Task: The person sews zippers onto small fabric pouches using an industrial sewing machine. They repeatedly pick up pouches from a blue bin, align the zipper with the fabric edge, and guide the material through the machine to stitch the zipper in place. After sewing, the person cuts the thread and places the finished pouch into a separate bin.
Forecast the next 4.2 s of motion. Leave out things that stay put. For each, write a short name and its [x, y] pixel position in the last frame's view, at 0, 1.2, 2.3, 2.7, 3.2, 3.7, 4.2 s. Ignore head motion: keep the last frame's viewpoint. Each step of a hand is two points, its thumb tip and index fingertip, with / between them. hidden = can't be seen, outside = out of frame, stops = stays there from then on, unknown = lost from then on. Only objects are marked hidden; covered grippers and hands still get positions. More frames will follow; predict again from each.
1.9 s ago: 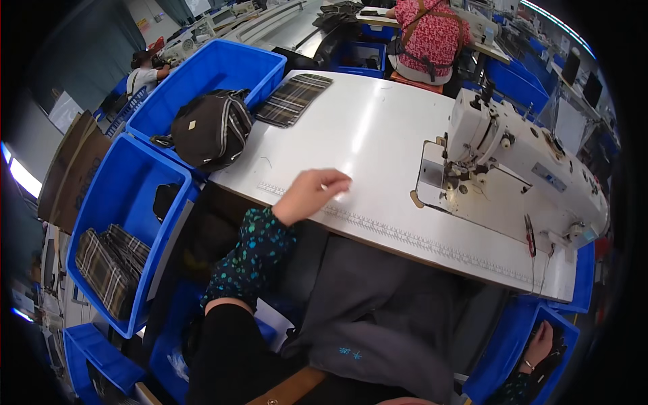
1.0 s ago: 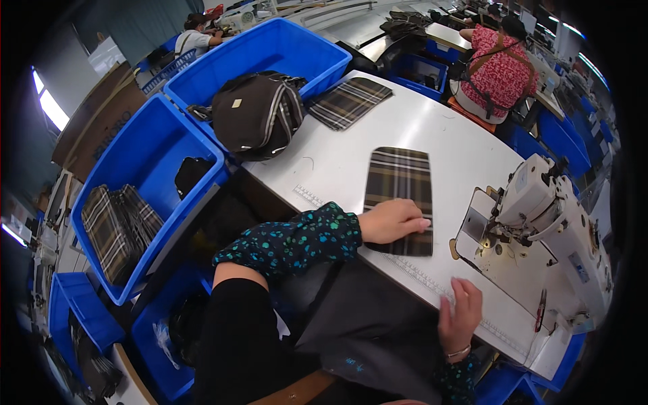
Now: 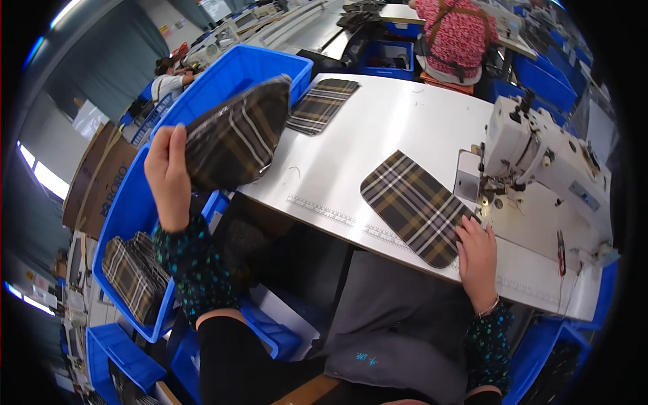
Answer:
dark zippered pouch piece: [233, 137] [436, 283] [440, 201] stops
left hand: [180, 127]/[184, 141] [318, 262]/[318, 247] [444, 202]/[445, 189] [454, 204]/[453, 196] [452, 202]/[447, 195] [455, 196]/[454, 191] [458, 197]/[450, 188]
right hand: [460, 245]/[458, 229] [494, 314]/[498, 308] [450, 253]/[454, 249] [449, 254]/[457, 253] [456, 240]/[460, 229] [460, 239]/[462, 227] [462, 237]/[463, 226]

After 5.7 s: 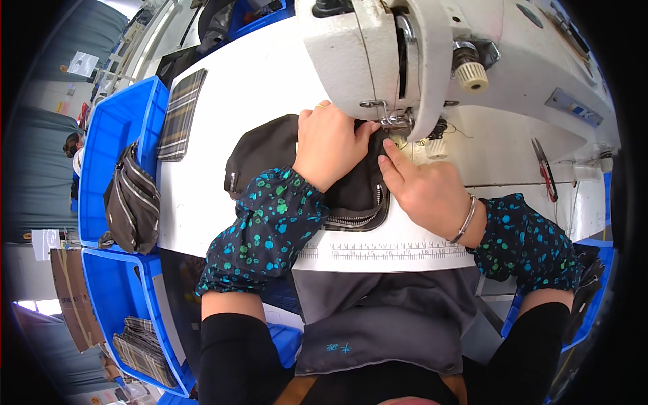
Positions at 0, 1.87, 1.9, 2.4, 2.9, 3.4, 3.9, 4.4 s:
dark zippered pouch piece: [304, 174] [307, 164] [306, 163] [299, 143] [293, 146] [290, 139] [287, 137] [286, 143]
left hand: [370, 128]/[364, 119] [365, 210]/[387, 188] [365, 211]/[388, 188] [376, 163]/[387, 152] [367, 172]/[379, 161] [365, 160]/[371, 153] [359, 173]/[376, 158] [362, 169]/[374, 153]
right hand: [397, 180]/[389, 161] [399, 229]/[398, 213] [399, 229]/[399, 213] [395, 202]/[393, 183] [392, 203]/[390, 184] [394, 189]/[386, 169] [388, 198]/[386, 187] [391, 191]/[391, 180]

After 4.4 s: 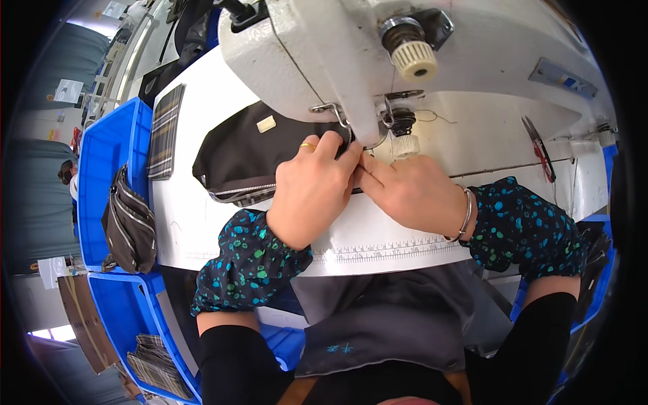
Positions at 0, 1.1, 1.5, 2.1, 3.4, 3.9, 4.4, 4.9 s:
plaid fabric panel: hidden hidden hidden [348, 216] [346, 242] [352, 243] [360, 240] [363, 246]
dark zippered pouch piece: [263, 152] [271, 152] [296, 205] [305, 223] [307, 228] [311, 228] stops
left hand: [343, 168]/[354, 151] [353, 169]/[356, 149] [352, 157]/[354, 144] [336, 154]/[327, 154] [346, 168]/[359, 147] [344, 157]/[354, 142] [339, 178]/[357, 161] [356, 168]/[362, 156]
right hand: [376, 188]/[374, 177] [380, 184]/[382, 178] [386, 185]/[387, 178] [374, 172]/[367, 164] [373, 200]/[376, 189] [376, 194]/[382, 188] [376, 204]/[374, 189] [380, 203]/[379, 184]

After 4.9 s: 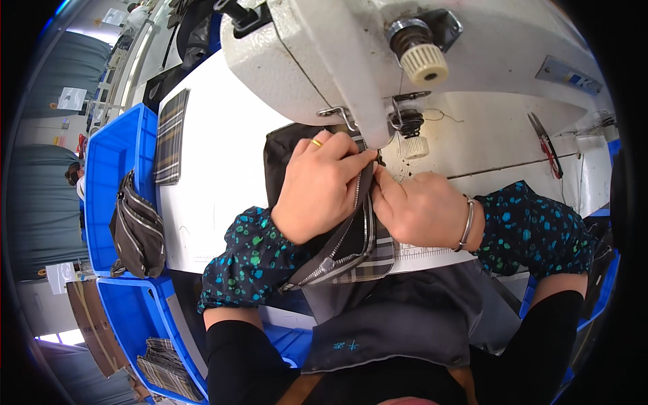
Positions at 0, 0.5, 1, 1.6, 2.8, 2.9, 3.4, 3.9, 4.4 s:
plaid fabric panel: [373, 248] hidden hidden [369, 187] [340, 152] [339, 154] [351, 159] [348, 152] hidden
dark zippered pouch piece: [324, 228] [326, 206] [325, 209] [317, 194] [300, 152] [297, 148] [302, 158] [303, 159] [294, 130]
left hand: [364, 170]/[369, 157] [369, 195]/[375, 179] [366, 179]/[370, 167] [335, 179]/[338, 157] [356, 203]/[374, 172] [357, 205]/[371, 189] [353, 221]/[366, 210] [362, 224]/[372, 210] [360, 179]/[369, 168]
right hand: [389, 204]/[388, 185] [396, 236]/[395, 214] [391, 225]/[392, 205] [386, 180]/[380, 157] [395, 219]/[396, 216] [394, 216]/[395, 215] [400, 229]/[405, 229] [397, 239]/[395, 225] [389, 194]/[383, 177]

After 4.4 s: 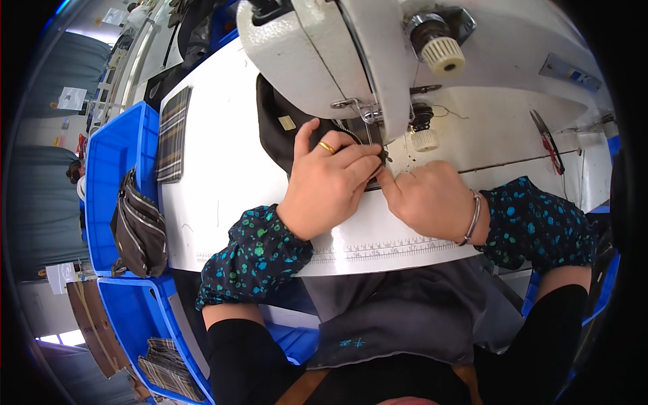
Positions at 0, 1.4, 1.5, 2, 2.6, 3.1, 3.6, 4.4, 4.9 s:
plaid fabric panel: hidden hidden hidden hidden [262, 104] [263, 113] [258, 111] [260, 133] [256, 133]
dark zippered pouch piece: [299, 127] [298, 130] [298, 127] [287, 146] [282, 144] [286, 156] [289, 152] [291, 162] [288, 160]
left hand: [365, 176]/[374, 164] [353, 175]/[375, 157] [353, 172]/[372, 153] [361, 161]/[363, 152] [347, 164]/[361, 140] [352, 175]/[365, 140] [350, 176]/[367, 149] [360, 182]/[376, 156] [358, 170]/[365, 151]
right hand: [393, 191]/[388, 173] [394, 192]/[390, 178] [396, 184]/[392, 171] [396, 170]/[400, 168] [378, 200]/[364, 176] [380, 221]/[367, 183] [377, 199]/[371, 178] [386, 205]/[387, 192] [388, 191]/[385, 174]

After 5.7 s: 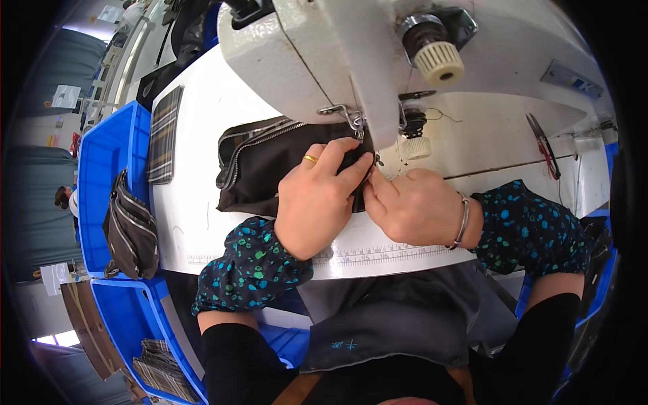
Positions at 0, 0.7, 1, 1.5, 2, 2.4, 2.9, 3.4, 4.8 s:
plaid fabric panel: [241, 135] hidden hidden hidden hidden hidden hidden hidden [336, 221]
dark zippered pouch piece: [283, 164] [273, 155] [267, 153] [275, 160] [277, 159] [269, 150] [265, 150] [263, 141] [304, 228]
left hand: [355, 179]/[369, 157] [350, 160]/[365, 134] [332, 172]/[343, 146] [352, 187]/[361, 166] [359, 188]/[366, 168] [351, 162]/[364, 142] [347, 165]/[360, 148] [337, 151]/[359, 133] [349, 169]/[349, 144]
right hand: [382, 207]/[382, 191] [383, 190]/[381, 173] [384, 192]/[380, 175] [388, 218]/[380, 194] [387, 216]/[381, 195] [390, 187]/[376, 166] [386, 189]/[378, 166] [388, 190]/[378, 170] [373, 209]/[374, 197]

